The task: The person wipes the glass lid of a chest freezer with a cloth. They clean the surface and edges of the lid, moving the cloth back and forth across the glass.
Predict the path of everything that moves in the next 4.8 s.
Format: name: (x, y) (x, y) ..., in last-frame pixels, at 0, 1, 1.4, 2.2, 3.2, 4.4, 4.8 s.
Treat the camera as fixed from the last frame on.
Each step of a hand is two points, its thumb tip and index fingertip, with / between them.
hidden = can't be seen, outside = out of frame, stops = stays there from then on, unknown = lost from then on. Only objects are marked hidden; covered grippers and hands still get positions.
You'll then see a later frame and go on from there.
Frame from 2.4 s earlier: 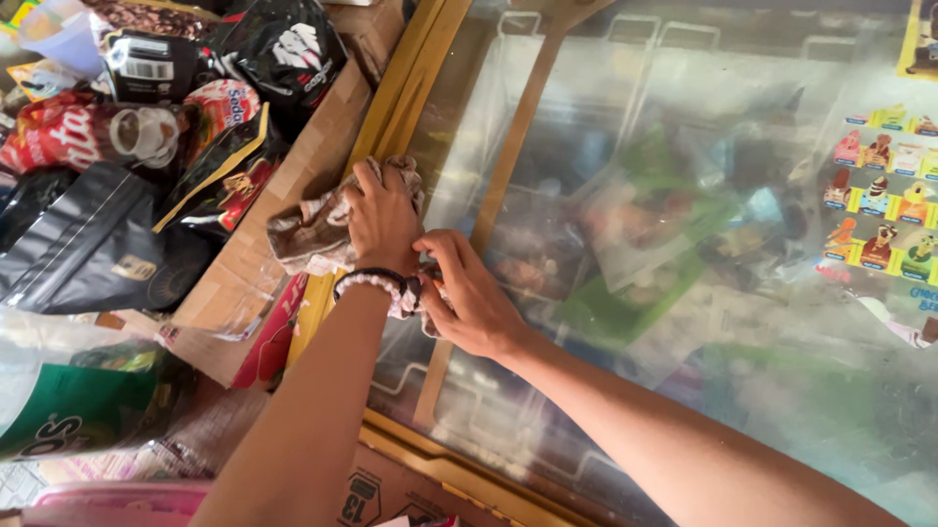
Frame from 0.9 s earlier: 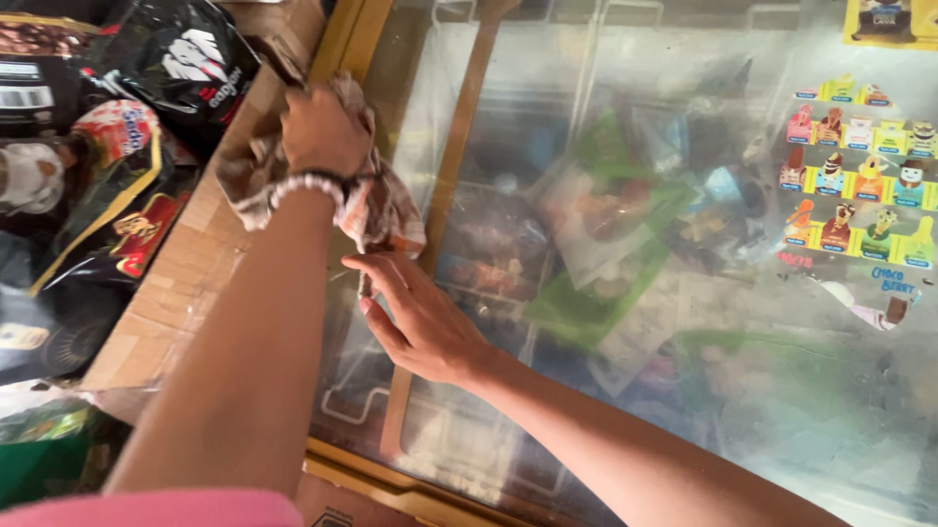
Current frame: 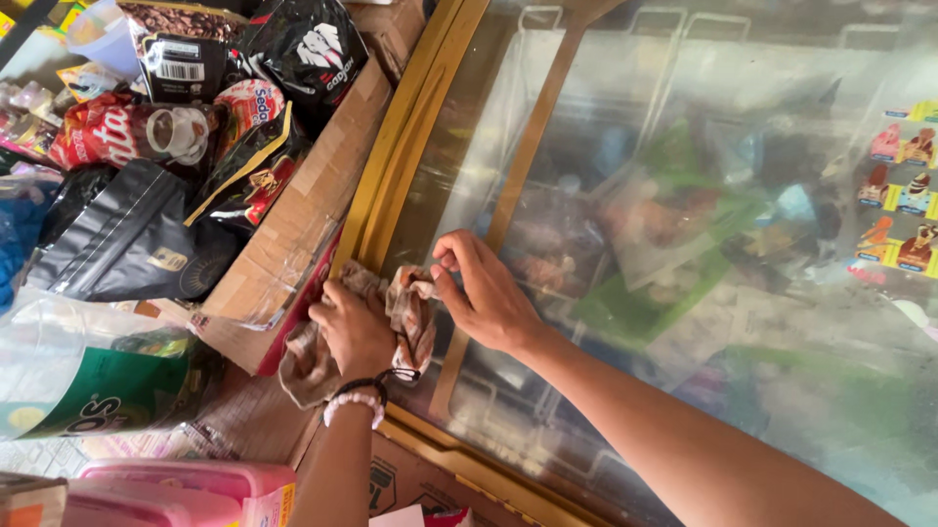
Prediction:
orange and white checkered cloth: (359, 329) (393, 378) (353, 352) (371, 385) (379, 397) (393, 406) (392, 403)
left hand: (376, 297)/(336, 287) (409, 355)/(367, 329) (332, 311)/(294, 303) (340, 366)/(306, 360) (353, 381)/(320, 367) (368, 391)/(333, 378) (367, 385)/(330, 367)

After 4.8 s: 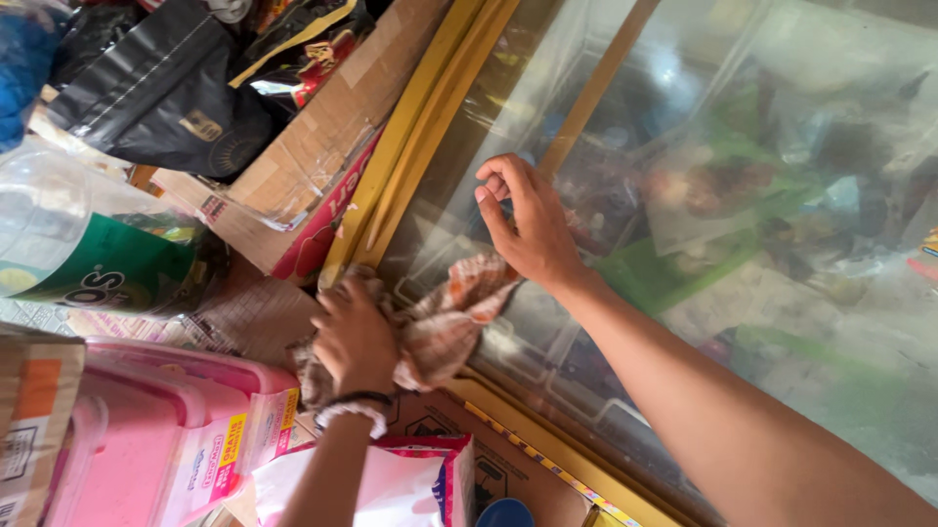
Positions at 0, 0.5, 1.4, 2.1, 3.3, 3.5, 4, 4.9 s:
orange and white checkered cloth: (403, 329) (418, 361) (419, 359) (397, 331) (410, 165) (410, 185) (407, 254) (403, 295)
left hand: (379, 307)/(344, 281) (429, 339)/(403, 319) (457, 342)/(408, 312) (373, 288)/(346, 270) (450, 88)/(436, 48) (447, 106)/(421, 70) (408, 188)/(367, 157) (427, 268)/(393, 234)

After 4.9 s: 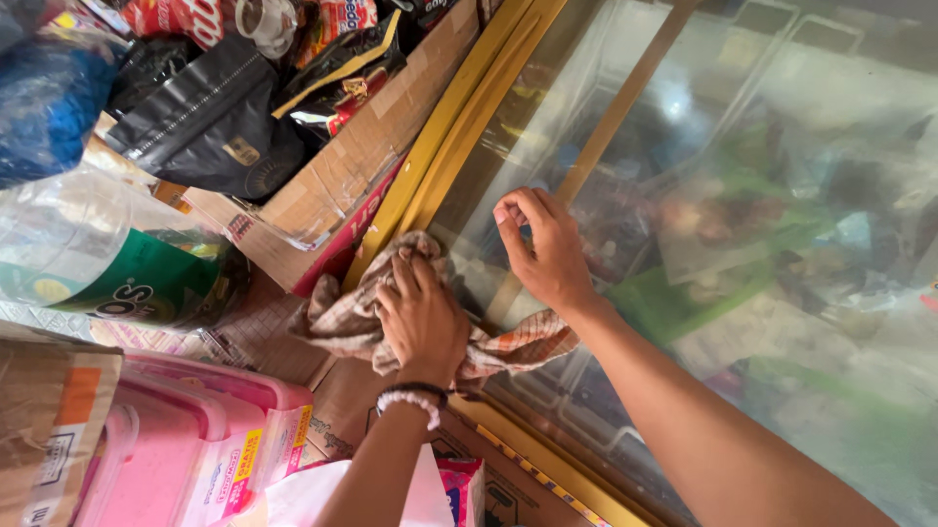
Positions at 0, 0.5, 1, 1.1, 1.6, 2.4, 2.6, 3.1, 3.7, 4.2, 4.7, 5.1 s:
orange and white checkered cloth: (418, 315) (420, 297) (427, 264) (425, 270) (413, 327) (435, 332) (431, 319) (439, 293) (445, 278) (451, 258) (453, 234) (456, 218)
left hand: (442, 289)/(411, 256) (441, 236)/(411, 195) (442, 190)/(413, 160) (433, 193)/(396, 168) (385, 277)/(347, 282) (454, 283)/(410, 260) (463, 268)/(425, 236) (470, 251)/(444, 203) (482, 224)/(454, 180) (492, 205)/(464, 158) (491, 160)/(485, 124) (502, 152)/(495, 115)
right hand: (498, 211)/(502, 213) (498, 211)/(502, 214) (499, 211)/(502, 212) (499, 212)/(502, 212) (496, 212)/(500, 215) (496, 209)/(500, 212) (498, 208)/(500, 211) (500, 209)/(499, 211) (500, 210)/(498, 211) (496, 216)/(498, 201) (503, 213)/(504, 186) (503, 234)/(508, 181)

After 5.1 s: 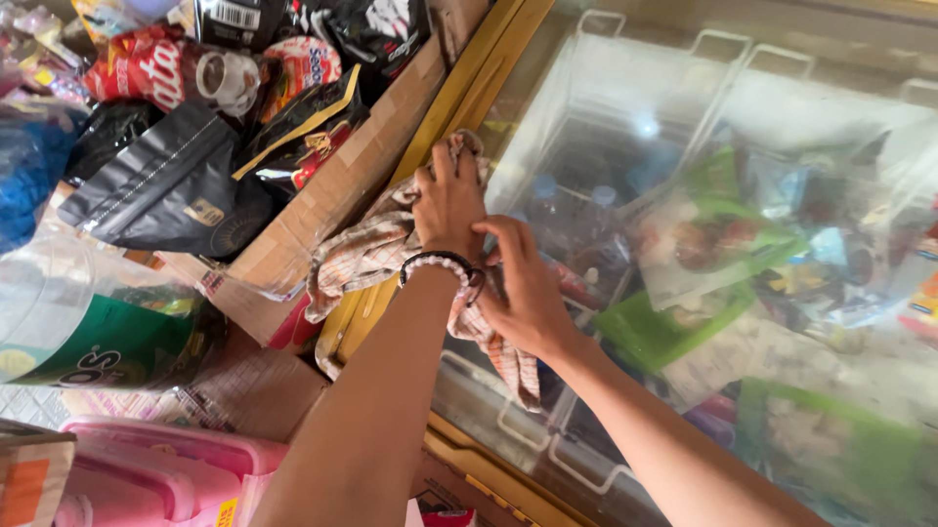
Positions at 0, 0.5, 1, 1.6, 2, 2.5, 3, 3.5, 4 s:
orange and white checkered cloth: (432, 256) (435, 268) (483, 342) (580, 467) outside outside outside outside outside
left hand: (474, 188)/(464, 152) (494, 226)/(466, 183) (551, 318)/(513, 255) (682, 504)/(632, 360) outside/(786, 453) outside outside outside outside
right hand: (477, 277)/(478, 226) (505, 326)/(499, 271) (601, 397)/(604, 387) outside outside outside outside outside outside

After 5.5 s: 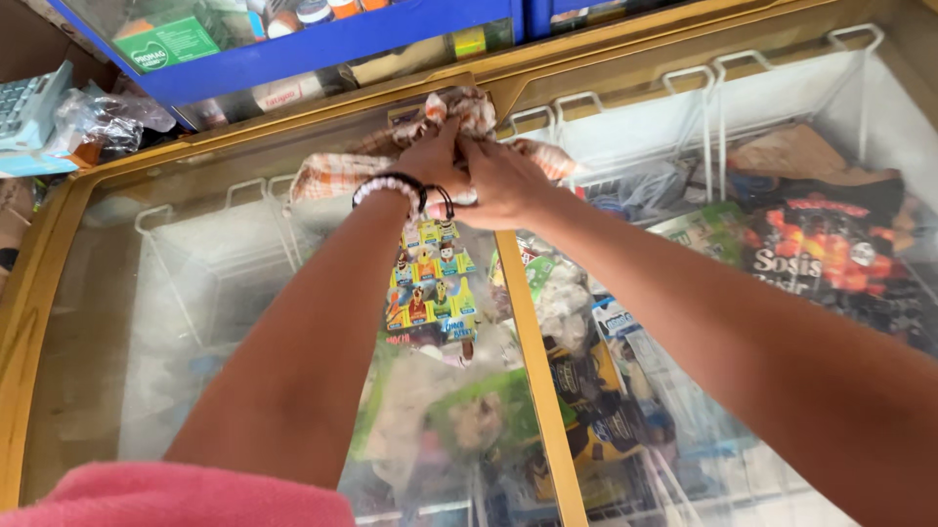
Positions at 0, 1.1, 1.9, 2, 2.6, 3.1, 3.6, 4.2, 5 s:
orange and white checkered cloth: (432, 154) (435, 268) (442, 174) (435, 156) (437, 121) (442, 218) (441, 243) (436, 132) (481, 349)
left hand: (465, 183)/(456, 116) (486, 312)/(474, 232) (494, 181)/(469, 128) (489, 160)/(472, 112) (497, 138)/(472, 78) (491, 240)/(487, 180) (495, 245)/(483, 184) (503, 142)/(479, 85) (552, 403)/(550, 350)
right hand: (433, 215)/(465, 133) (458, 384)/(479, 291) (520, 467)/(537, 392) (520, 468)/(540, 388) (508, 478)/(532, 387) (508, 505)/(534, 412) (518, 499)/(544, 409) (515, 483)/(544, 388) outside/(757, 491)

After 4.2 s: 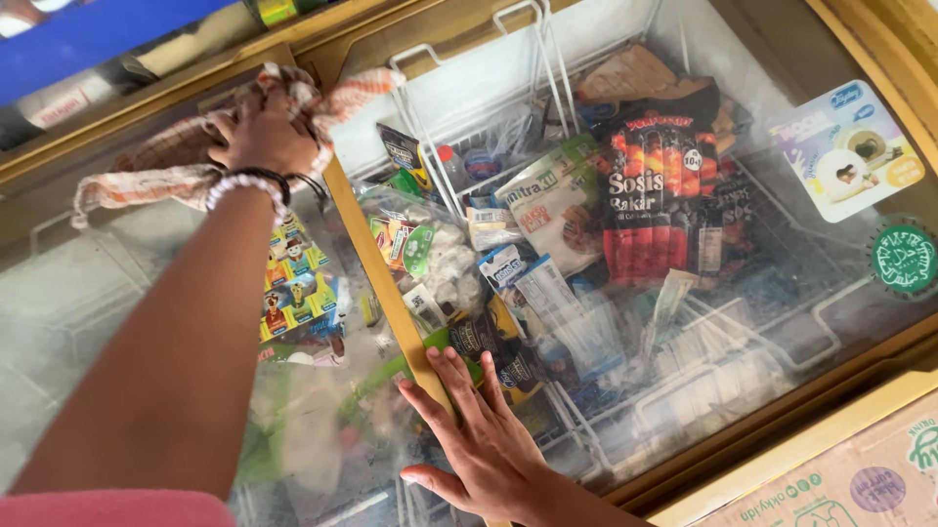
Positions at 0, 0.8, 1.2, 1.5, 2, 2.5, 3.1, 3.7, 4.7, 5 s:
orange and white checkered cloth: (242, 142) (335, 362) (433, 499) (475, 498) (535, 490) (585, 475) (670, 419) (816, 304) (852, 134) (791, 83)
left hand: (321, 135)/(275, 78) (424, 389)/(407, 340) outside/(515, 494) outside/(591, 521) outside/(660, 517) (686, 522)/(693, 477) (781, 459)/(781, 406) (918, 386)/outside (911, 196)/(918, 133) (849, 138)/(846, 69)
right hand: (403, 478)/(406, 380) (613, 488)/(605, 413) (654, 508)/(653, 434) (660, 523)/(656, 448) (685, 520)/(678, 457) (731, 488)/(716, 440) (838, 448)/(820, 397) outside (936, 158)/(911, 125) (869, 96)/(852, 72)

